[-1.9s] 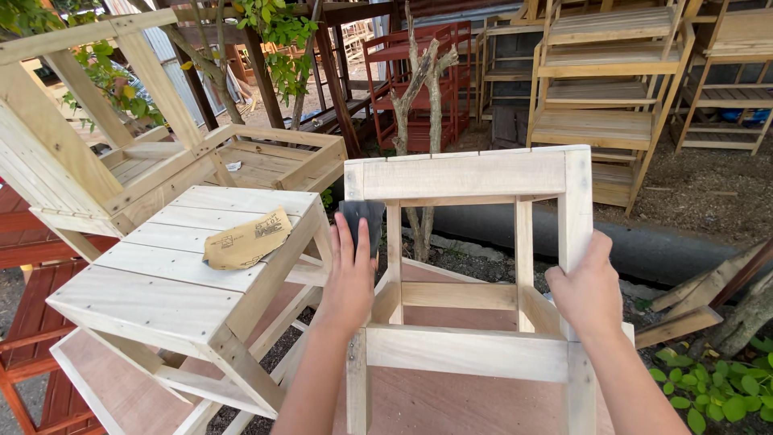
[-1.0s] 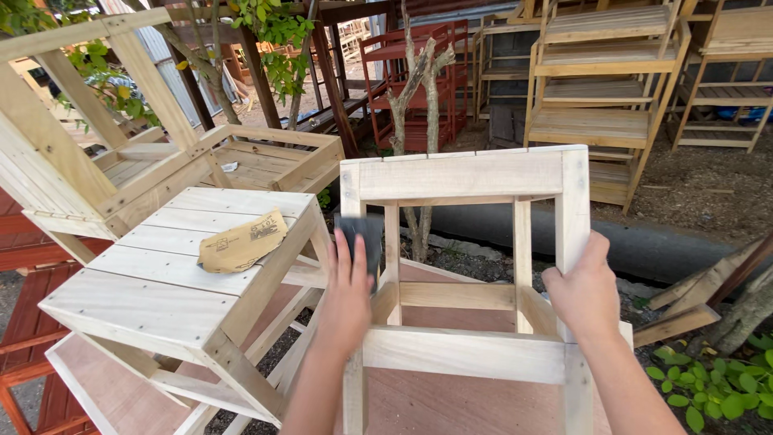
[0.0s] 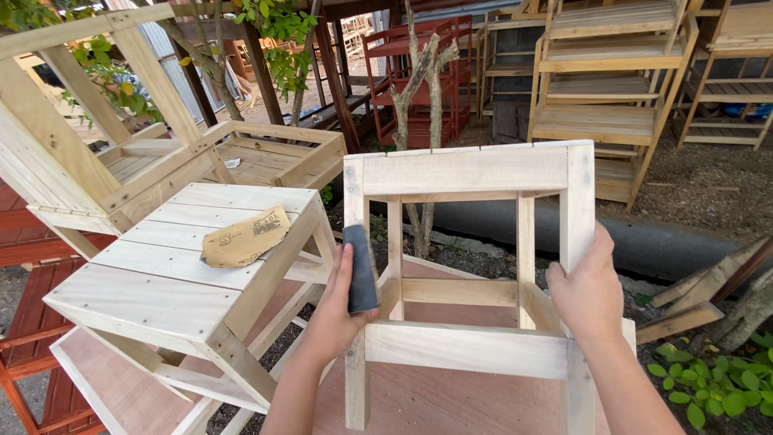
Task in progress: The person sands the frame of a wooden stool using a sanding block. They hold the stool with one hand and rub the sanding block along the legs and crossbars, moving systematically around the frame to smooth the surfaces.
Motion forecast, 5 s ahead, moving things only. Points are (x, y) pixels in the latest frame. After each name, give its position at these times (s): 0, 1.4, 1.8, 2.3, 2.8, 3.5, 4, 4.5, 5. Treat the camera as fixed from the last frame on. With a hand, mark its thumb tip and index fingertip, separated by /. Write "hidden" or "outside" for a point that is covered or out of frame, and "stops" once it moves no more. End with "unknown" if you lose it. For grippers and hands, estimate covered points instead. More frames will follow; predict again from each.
pale wooden stool: (469, 278) (485, 280) (491, 276) (497, 284) (497, 286) (494, 286) (497, 285) (496, 285) (490, 283)
dark gray sandpaper sheet: (360, 269) (411, 275) (399, 249) (408, 271) (405, 245) (402, 246) (401, 239) (407, 271) (445, 275)
left hand: (378, 307)/(349, 236) (356, 241)/(361, 256) (381, 245)/(363, 223) (382, 254)/(370, 230) (379, 258)/(370, 232) (377, 258)/(369, 233) (375, 258)/(370, 234) (376, 254)/(371, 231) (378, 251)/(368, 224)
right hand: (554, 265)/(598, 223) (427, 266)/(430, 268) (399, 246)/(379, 251) (404, 248)/(382, 243) (401, 245)/(376, 246) (402, 244)/(374, 243) (400, 240)/(370, 244) (402, 257)/(385, 256) (488, 258)/(455, 257)

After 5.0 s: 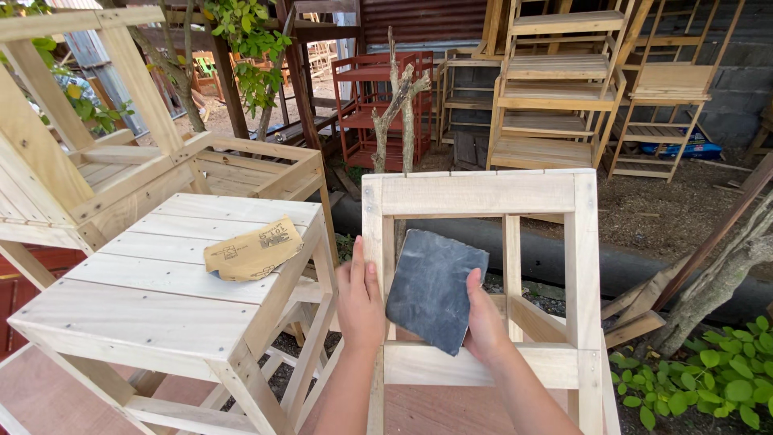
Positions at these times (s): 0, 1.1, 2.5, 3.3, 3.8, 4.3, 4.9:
pale wooden stool: (481, 296) (465, 289) (469, 296) (468, 294) (468, 294) (468, 298) (467, 287)
dark gray sandpaper sheet: (435, 290) (317, 241) (362, 207) (359, 258) (367, 193) (362, 176) (354, 243)
left hand: (373, 266)/(361, 240) (316, 265)/(288, 224) (383, 219)/(358, 188) (398, 248)/(367, 210) (391, 210)/(361, 177) (386, 193)/(359, 163) (401, 236)/(375, 201)
right hand: (477, 272)/(442, 273) (444, 339)/(468, 352) (451, 353)/(480, 360) (445, 352)/(480, 365) (444, 350)/(478, 363) (450, 355)/(480, 364) (450, 343)/(483, 356)

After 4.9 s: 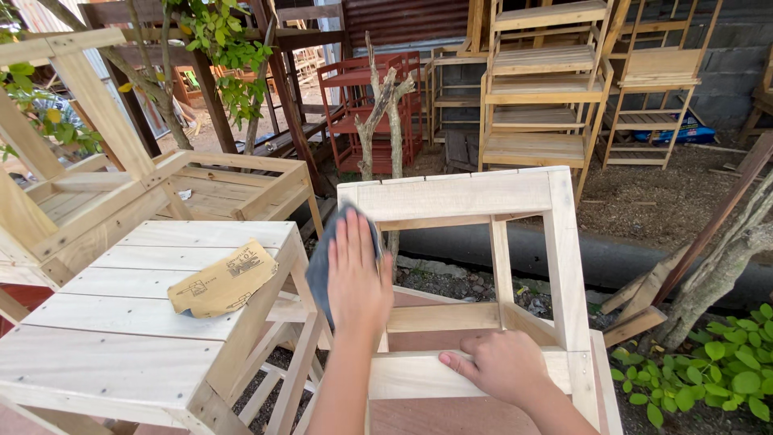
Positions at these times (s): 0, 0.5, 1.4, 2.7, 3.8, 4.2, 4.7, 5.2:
pale wooden stool: (459, 297) (458, 300) (453, 294) (453, 263) (445, 260) (444, 253) (443, 249) (441, 248)
dark gray sandpaper sheet: (338, 260) (338, 274) (334, 270) (348, 327) (337, 323) (340, 345) (342, 380) (342, 392)
left hand: (387, 250)/(358, 215) (385, 256)/(355, 220) (383, 248)/(359, 213) (386, 331)/(358, 296) (382, 316)/(354, 286) (383, 361)/(361, 323) (391, 376)/(365, 335) (392, 375)/(360, 331)
right hand: (444, 358)/(479, 368) (440, 361)/(479, 373) (433, 355)/(472, 367) (432, 289)/(464, 306) (428, 286)/(459, 306) (426, 271)/(453, 289) (424, 261)/(450, 279) (422, 256)/(447, 273)

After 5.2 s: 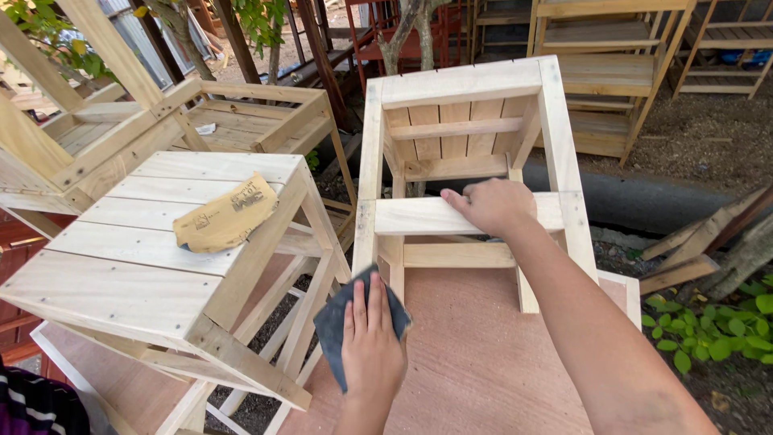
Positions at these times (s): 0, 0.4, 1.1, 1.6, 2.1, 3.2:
dark gray sandpaper sheet: (358, 323) (355, 313) (349, 313) (348, 308) (351, 297) (350, 293)
left hand: (407, 310)/(376, 267) (403, 291)/(370, 253) (380, 283)/(360, 248) (382, 292)/(357, 255) (379, 277)/(357, 242) (368, 278)/(337, 246)
right hand: (444, 192)/(471, 211) (444, 194)/(471, 219) (442, 203)/(469, 227) (441, 205)/(463, 221) (439, 210)/(464, 226) (438, 210)/(464, 232)

